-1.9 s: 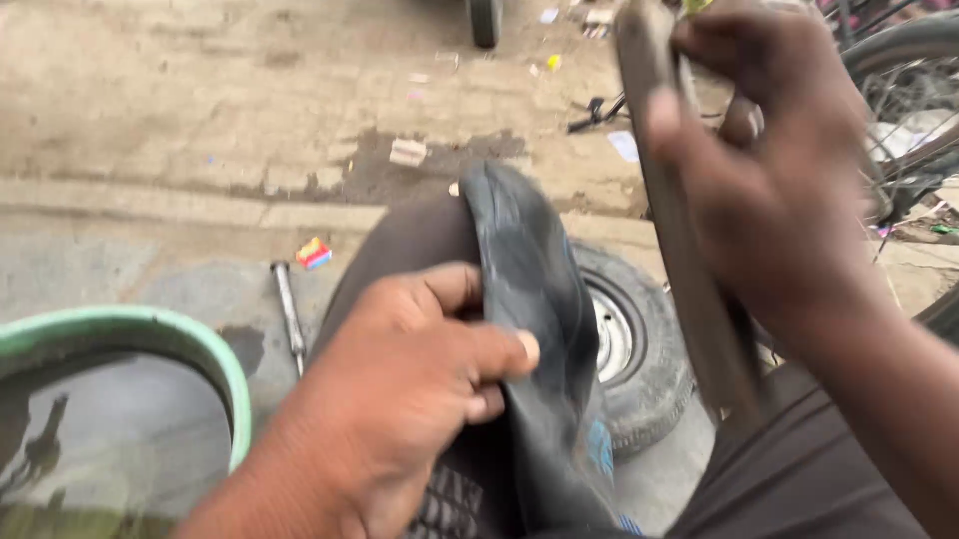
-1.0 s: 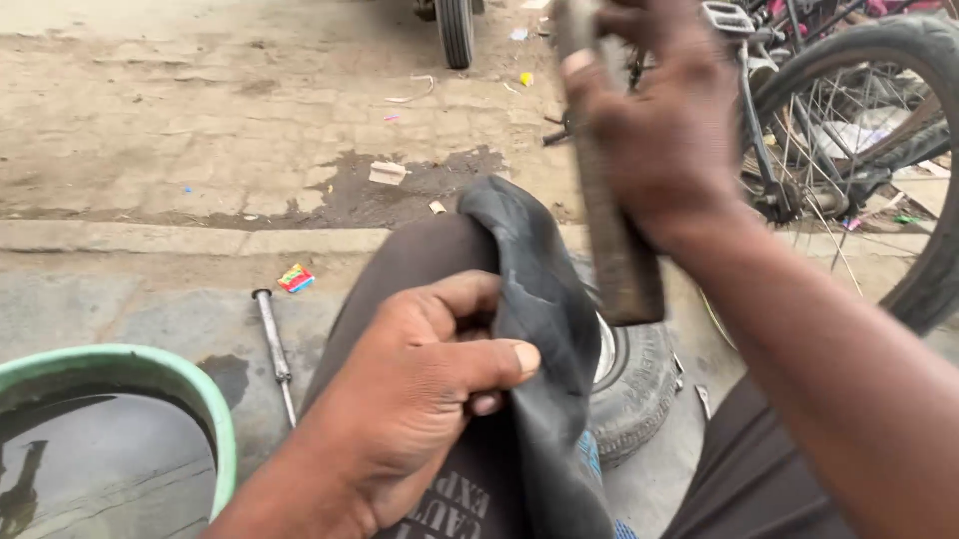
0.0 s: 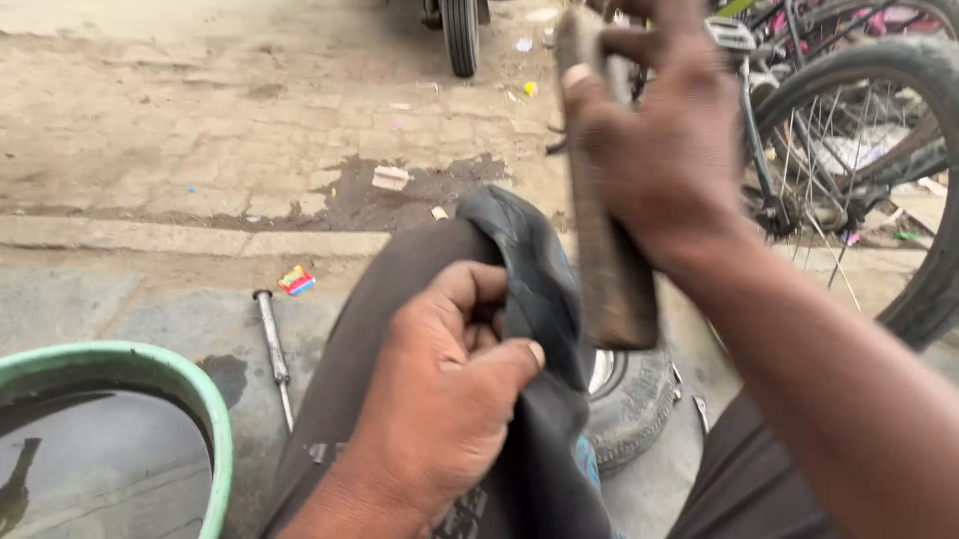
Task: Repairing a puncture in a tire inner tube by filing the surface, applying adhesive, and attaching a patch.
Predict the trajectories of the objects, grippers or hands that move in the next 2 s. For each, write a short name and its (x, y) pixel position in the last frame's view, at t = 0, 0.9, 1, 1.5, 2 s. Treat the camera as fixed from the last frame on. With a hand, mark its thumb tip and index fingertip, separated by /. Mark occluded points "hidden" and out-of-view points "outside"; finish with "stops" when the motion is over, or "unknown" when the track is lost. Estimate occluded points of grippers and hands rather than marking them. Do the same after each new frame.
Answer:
black rubber inner tube with blue markings: (548, 359) (551, 369) (534, 350) (531, 400) (539, 384)
flat metal file: (602, 180) (587, 166) (655, 175) (550, 299) (569, 286)
left hand: (539, 350)/(542, 300) (547, 357)/(544, 303) (505, 349)/(517, 300) (500, 375)/(526, 323) (531, 378)/(557, 299)
right hand: (587, 79)/outside (565, 58)/outside (640, 64)/(651, 10) (491, 191)/(500, 107) (533, 183)/(548, 114)

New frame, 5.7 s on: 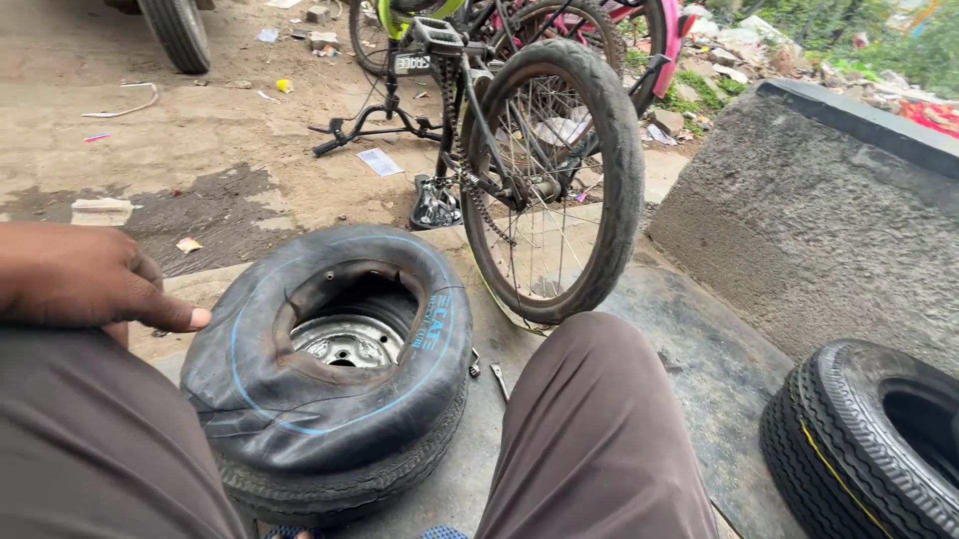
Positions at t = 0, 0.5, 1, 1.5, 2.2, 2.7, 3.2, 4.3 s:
red and yellow adhesive tube: hidden hidden hidden (412, 242) (411, 254) (346, 319) hidden (401, 362)
small white tube cap: hidden hidden hidden hidden (432, 195) (300, 304) hidden hidden
left hand: (202, 322)/(144, 326) (195, 329)/(131, 333) (188, 317)/(134, 325) (293, 263)/(280, 196) (346, 313)/(329, 308) (299, 308)/(290, 318) (293, 358)/(300, 368) (329, 341)/(335, 408)

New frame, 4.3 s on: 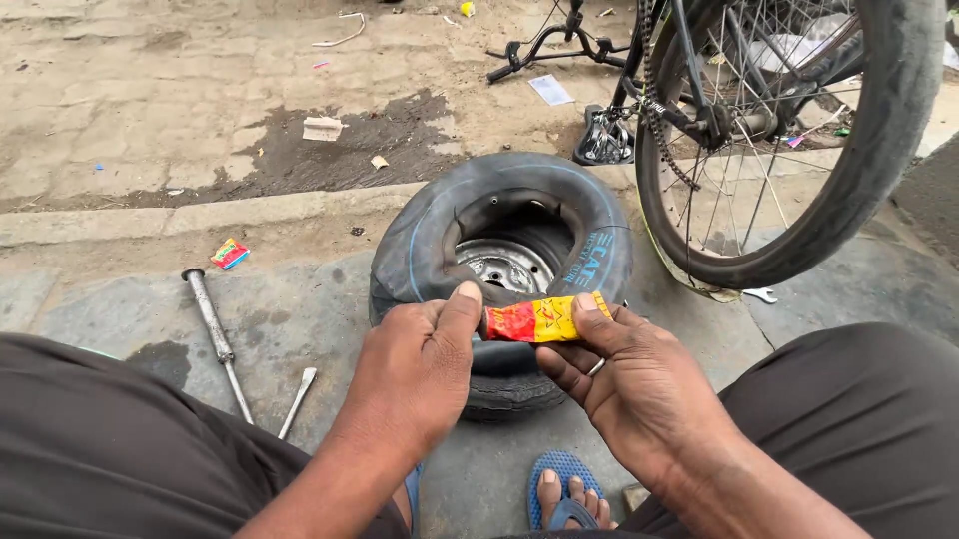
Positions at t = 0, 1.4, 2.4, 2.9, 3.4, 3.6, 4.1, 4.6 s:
black rubber inner tube with blue markings: (502, 258) (517, 268) (447, 324) (429, 343) (389, 362) (388, 368) (386, 367) (394, 353)
red and yellow adhesive tube: (539, 319) (594, 315) (459, 159) (338, 19) (82, 179) (63, 214) (53, 255) (267, 104)
left hand: (474, 284)/(470, 348) (428, 315)/(415, 324) (420, 276)/(432, 226) (287, 370)/(316, 322) (166, 431)/(235, 347) (160, 440)/(220, 337) (165, 435)/(223, 336) (205, 381)/(246, 314)
right hand: (590, 299)/(567, 307) (616, 307)/(600, 313) unknown

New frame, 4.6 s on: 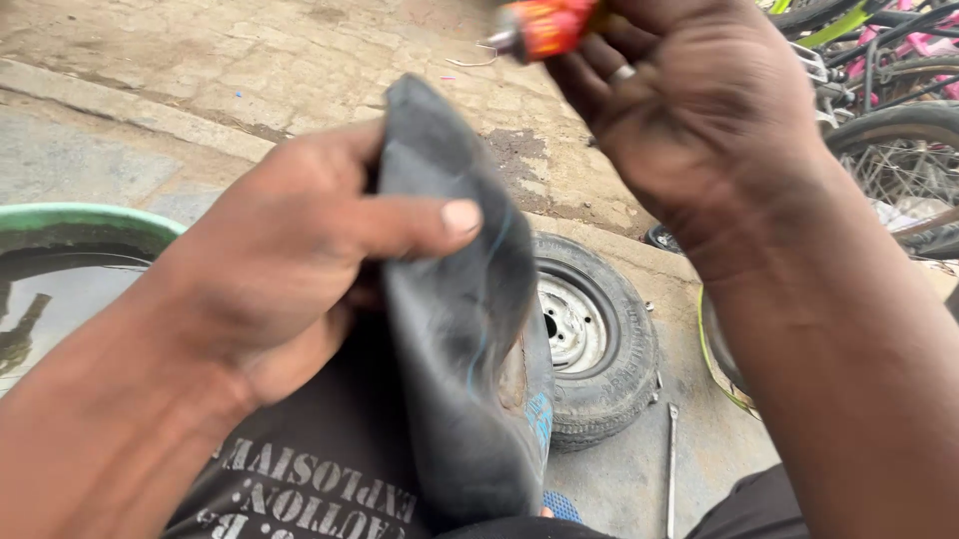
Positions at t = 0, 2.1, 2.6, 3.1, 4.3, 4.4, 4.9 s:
black rubber inner tube with blue markings: (468, 307) (437, 292) (441, 286) (462, 302) (460, 306) (455, 305) (449, 306)
red and yellow adhesive tube: (557, 21) hidden hidden (448, 27) (455, 55) (445, 59) (456, 58)
left hand: (469, 214)/(481, 185) (431, 252)/(456, 174) (413, 232)/(432, 167) (429, 239)/(445, 172) stops

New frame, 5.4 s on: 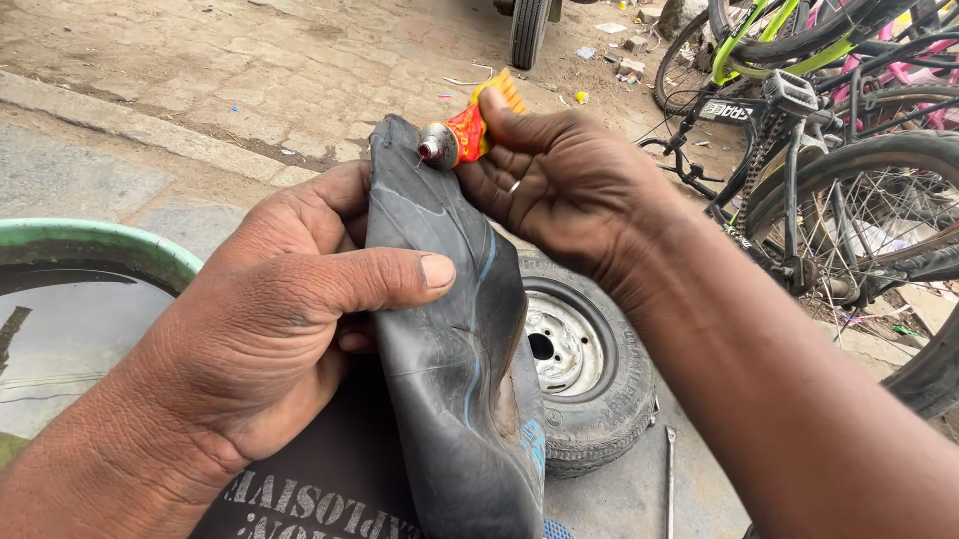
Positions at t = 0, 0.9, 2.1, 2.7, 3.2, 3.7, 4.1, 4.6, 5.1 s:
black rubber inner tube with blue markings: (456, 337) (451, 338) (450, 335) (451, 337) (452, 352) (434, 360) (435, 364) (447, 367) (444, 364)
red and yellow adhesive tube: (470, 127) hidden (461, 70) (468, 92) (575, 211) (506, 244) (481, 255) (503, 244) (509, 274)
left hand: (434, 270)/(451, 194) (431, 269)/(440, 201) (427, 270)/(435, 191) (427, 265)/(432, 189) (431, 292)/(439, 236) (404, 308)/(423, 238) (409, 310)/(424, 246) (408, 315)/(424, 253) (410, 315)/(429, 245)

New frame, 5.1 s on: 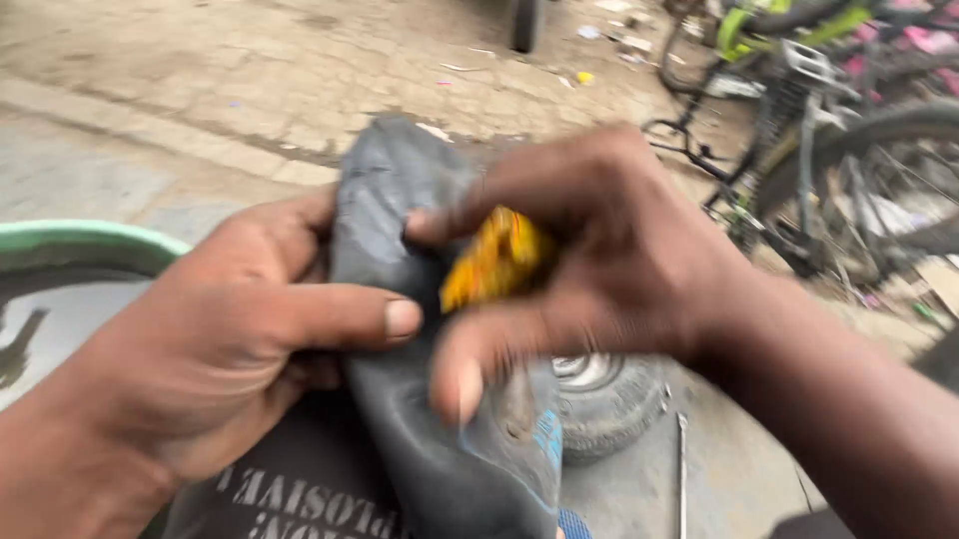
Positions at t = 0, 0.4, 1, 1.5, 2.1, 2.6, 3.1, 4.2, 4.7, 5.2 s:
black rubber inner tube with blue markings: (437, 352) (436, 354) (437, 351) (457, 362) (541, 325) (687, 204) (616, 290) stops
red and yellow adhesive tube: (494, 258) (456, 258) (492, 287) (466, 315) (815, 367) (866, 449) (734, 410) (720, 412) stops
left hand: (397, 301)/(419, 231) (402, 305)/(425, 233) (397, 313)/(412, 239) (412, 315)/(438, 243) (545, 228)/(544, 196) (636, 93)/(615, 83) (591, 377)/(597, 384) (700, 442)/(683, 446) (695, 458)/(656, 420) (694, 472)/(657, 475)
right hand: (450, 410)/(414, 217) (440, 423)/(383, 209) (441, 426)/(397, 214) (434, 444)/(405, 221) (867, 267)/(714, 263) (890, 368)/(856, 382) (770, 341)/(737, 355) (764, 338)/(744, 361) (746, 336)/(731, 363) (745, 330)/(732, 357)

